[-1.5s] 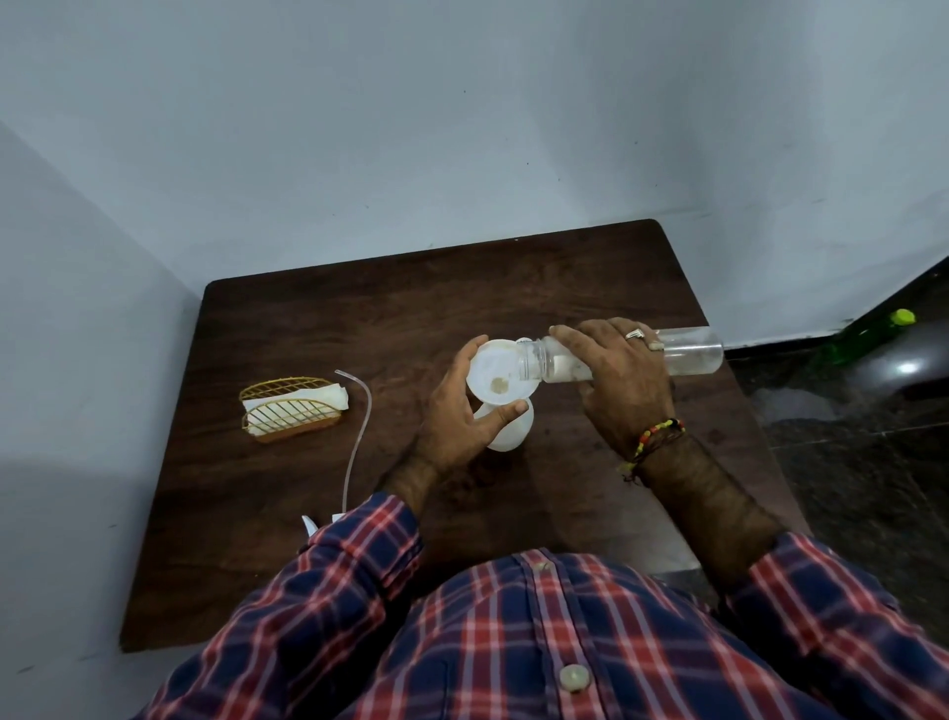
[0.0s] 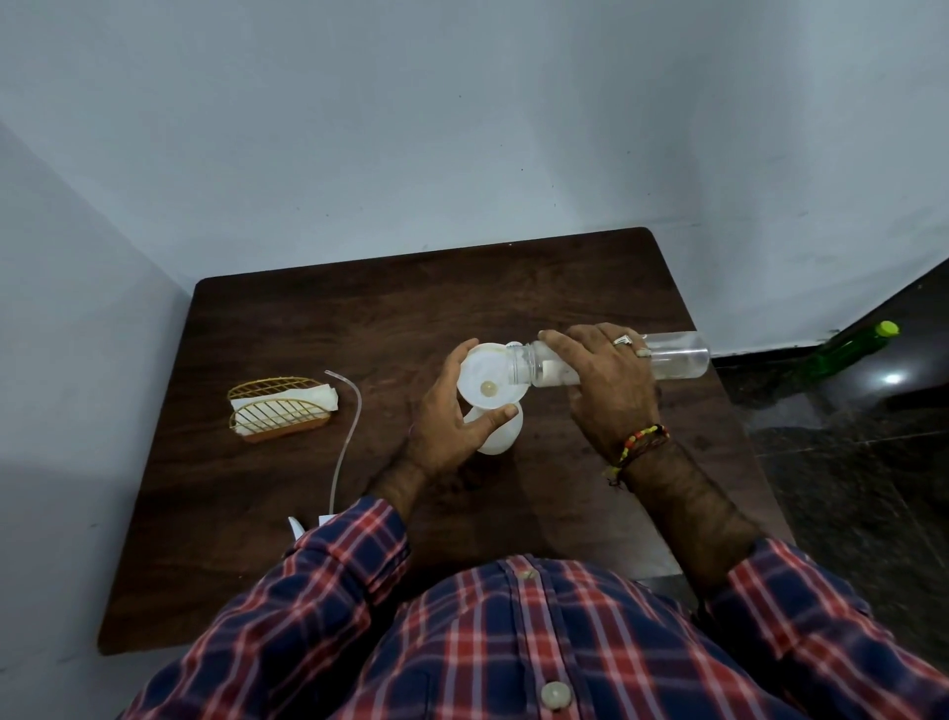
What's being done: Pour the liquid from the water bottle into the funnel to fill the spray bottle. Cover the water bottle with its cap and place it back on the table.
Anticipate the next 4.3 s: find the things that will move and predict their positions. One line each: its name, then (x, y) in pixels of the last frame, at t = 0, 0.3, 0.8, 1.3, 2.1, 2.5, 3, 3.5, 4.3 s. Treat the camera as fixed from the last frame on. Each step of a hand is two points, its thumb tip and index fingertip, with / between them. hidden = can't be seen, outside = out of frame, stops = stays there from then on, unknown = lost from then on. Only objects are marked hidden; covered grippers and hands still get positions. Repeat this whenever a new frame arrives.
clear water bottle: (609, 359) (609, 358) (609, 359) (609, 358) (609, 359) (598, 371) (579, 378) (578, 387) (582, 392)
purple bottle cap: hidden hidden hidden hidden hidden hidden hidden (423, 435) (404, 414)
left hand: (516, 406)/(475, 340) (514, 406)/(475, 341) (515, 406)/(475, 342) (516, 408)/(475, 340) (516, 407)/(475, 341) (518, 405)/(475, 340) (518, 411)/(450, 328) (392, 434)/(379, 414) (427, 421)/(401, 394)
right hand: (577, 380)/(554, 332) (578, 379)/(552, 332) (575, 379)/(553, 330) (574, 378)/(552, 331) (575, 379)/(553, 332) (563, 385)/(556, 334) (544, 386)/(574, 335) (545, 382)/(583, 339) (548, 385)/(593, 343)

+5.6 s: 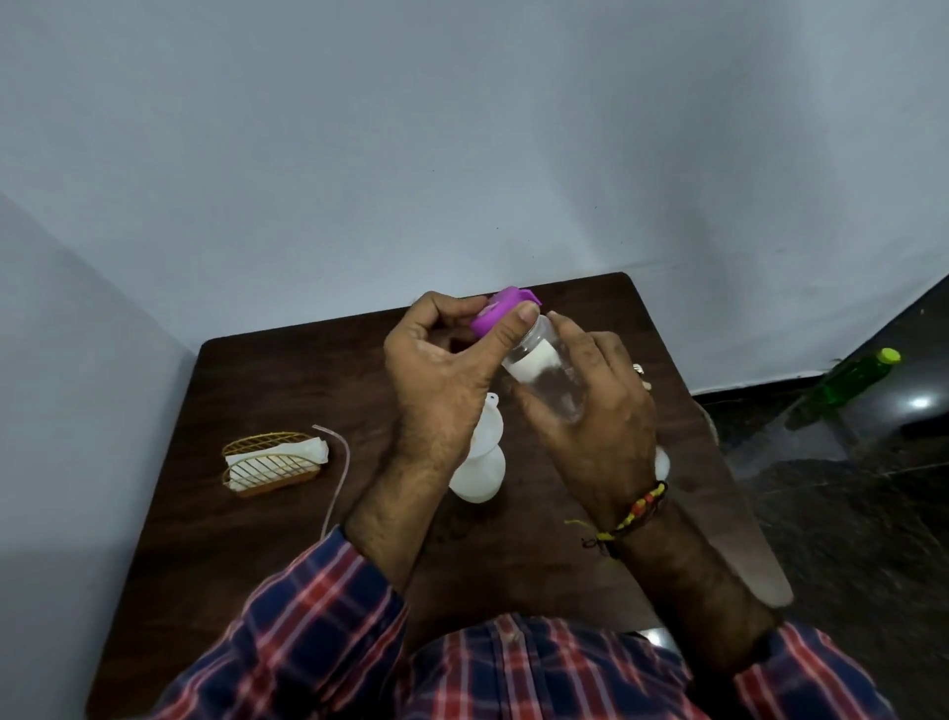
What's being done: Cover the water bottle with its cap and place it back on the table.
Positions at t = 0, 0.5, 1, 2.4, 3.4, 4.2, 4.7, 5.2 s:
clear water bottle: (564, 390) (555, 403) (566, 364) (537, 400) (484, 435) (330, 428) (283, 346) (247, 322)
purple bottle cap: (506, 310) (500, 291) (507, 267) (482, 281) (401, 335) (275, 363) (230, 300) (215, 285)
left hand: (524, 313)/(491, 309) (497, 308)/(493, 274) (502, 278)/(490, 267) (446, 275)/(441, 245) (406, 341)/(388, 289) (250, 507)/(224, 501) (309, 528)/(214, 505) (311, 523)/(229, 508)
right hand: (510, 379)/(554, 314) (498, 378)/(533, 319) (501, 346)/(559, 287) (477, 367)/(498, 304) (420, 405)/(434, 350) (270, 421)/(308, 378) (232, 346)/(263, 315) (206, 322)/(235, 302)

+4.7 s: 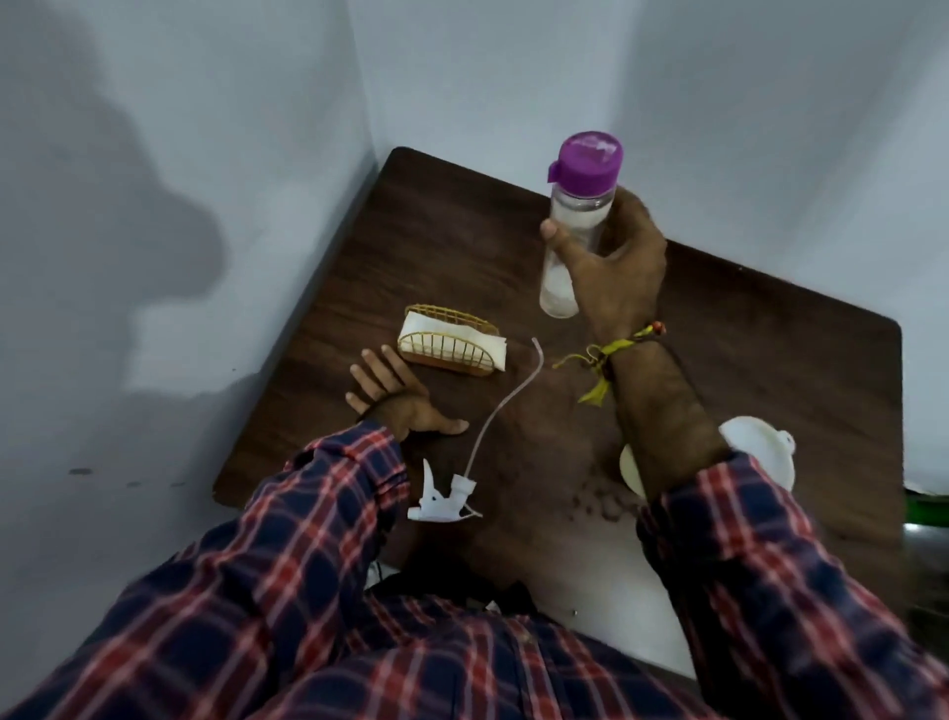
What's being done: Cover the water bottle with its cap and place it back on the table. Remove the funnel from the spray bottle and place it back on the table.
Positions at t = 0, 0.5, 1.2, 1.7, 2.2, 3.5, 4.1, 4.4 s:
clear water bottle: (572, 240) (491, 163) (482, 153) stops
purple bottle cap: (587, 162) (501, 102) (487, 95) stops
white plastic funnel: (756, 453) (756, 453) (756, 453) (756, 453) (756, 453) (773, 468) (782, 471) (791, 469)
left hand: (470, 432)/(376, 352) (468, 425)/(381, 358) (471, 428)/(380, 352) (470, 429)/(378, 354) (563, 446)/(535, 373) (561, 527)/(568, 429) (561, 517)/(567, 427) (563, 516)/(568, 427)
right hand: (547, 222)/(591, 195) (467, 146)/(498, 132) (460, 148)/(503, 129) (515, 265)/(569, 232) (663, 391)/(688, 366) (742, 506)/(790, 417) (746, 511)/(794, 423) (749, 510)/(791, 445)

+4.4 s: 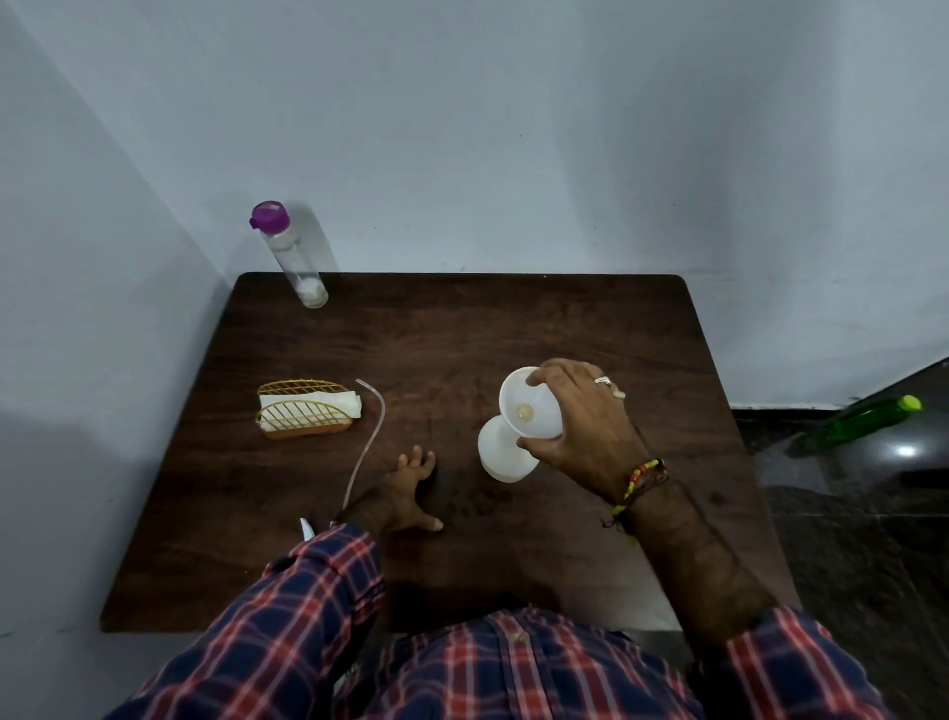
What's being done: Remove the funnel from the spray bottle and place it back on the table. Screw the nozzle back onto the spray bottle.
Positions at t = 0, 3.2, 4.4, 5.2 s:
white plastic funnel: (534, 402) (392, 292) stops
white spray nozzle with tube: (310, 530) hidden (314, 536) (719, 275)
left hand: (440, 526)/(430, 448) (418, 476)/(408, 413) (266, 529)/(269, 483) (495, 475)/(466, 404)
right hand: (520, 446)/(532, 385) (400, 317)/(400, 318) (312, 557)/(316, 524) (677, 290)/(681, 287)

